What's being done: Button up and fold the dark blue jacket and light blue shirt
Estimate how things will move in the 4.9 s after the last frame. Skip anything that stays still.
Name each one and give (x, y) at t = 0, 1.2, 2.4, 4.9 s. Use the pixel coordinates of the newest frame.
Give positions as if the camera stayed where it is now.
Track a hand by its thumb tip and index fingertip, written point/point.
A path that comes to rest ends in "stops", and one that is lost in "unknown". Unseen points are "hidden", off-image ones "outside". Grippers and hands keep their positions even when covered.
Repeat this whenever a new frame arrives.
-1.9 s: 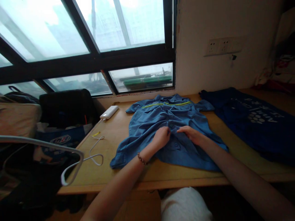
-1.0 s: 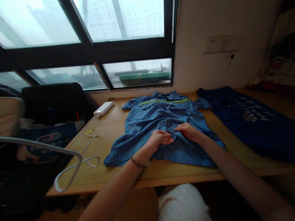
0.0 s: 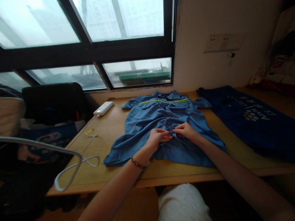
light blue shirt with yellow stripe: (164, 124) (165, 123) (164, 123) (170, 147)
left hand: (170, 133)/(169, 133) (168, 132)/(166, 130) (169, 134)/(166, 135) (171, 115)/(165, 109)
right hand: (172, 130)/(175, 135) (170, 134)/(171, 130) (171, 132)/(173, 133) (229, 110)/(229, 105)

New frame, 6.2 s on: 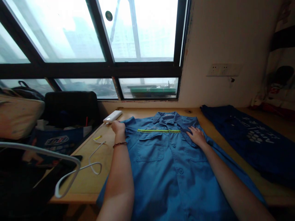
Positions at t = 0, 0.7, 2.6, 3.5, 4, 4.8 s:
light blue shirt with yellow stripe: (175, 163) (175, 163) (178, 148) (183, 167) (177, 166) (176, 169)
left hand: (126, 119)/(124, 116) (144, 124)/(144, 121) (147, 104)/(145, 102) (137, 143)/(137, 140) (120, 177)/(116, 175) (111, 190)/(106, 195)
right hand: (188, 132)/(189, 128) (188, 132)/(189, 128) (208, 91)/(207, 89) (238, 158)/(230, 158) (242, 187)/(239, 182) (248, 199)/(246, 196)

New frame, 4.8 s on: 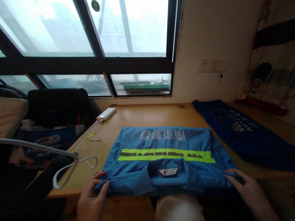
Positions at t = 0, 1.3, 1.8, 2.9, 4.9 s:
light blue shirt with yellow stripe: (168, 157) (170, 155) (169, 153) (168, 148) hidden
left hand: (108, 180)/(103, 185) (150, 173)/(153, 161) (147, 126)/(147, 122) (146, 119)/(144, 115) unknown
right hand: (227, 176)/(226, 174) (186, 176)/(179, 164) (185, 130)/(186, 123) (195, 128)/(199, 125) unknown

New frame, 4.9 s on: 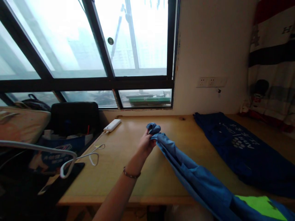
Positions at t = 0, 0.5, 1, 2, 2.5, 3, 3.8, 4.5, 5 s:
light blue shirt with yellow stripe: hidden (266, 135) (228, 140) (228, 140) (228, 140) (228, 140) (228, 140) (228, 140) (233, 141)

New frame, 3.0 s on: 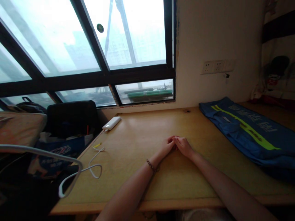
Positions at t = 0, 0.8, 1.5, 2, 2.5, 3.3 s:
light blue shirt with yellow stripe: (247, 129) (247, 129) (247, 129) (253, 129) (254, 131) (217, 130)
right hand: (174, 138)/(175, 147) (173, 138)/(175, 146) (173, 138)/(174, 146) (229, 130)/(237, 128) (216, 126)/(217, 128) (177, 134)/(178, 140)

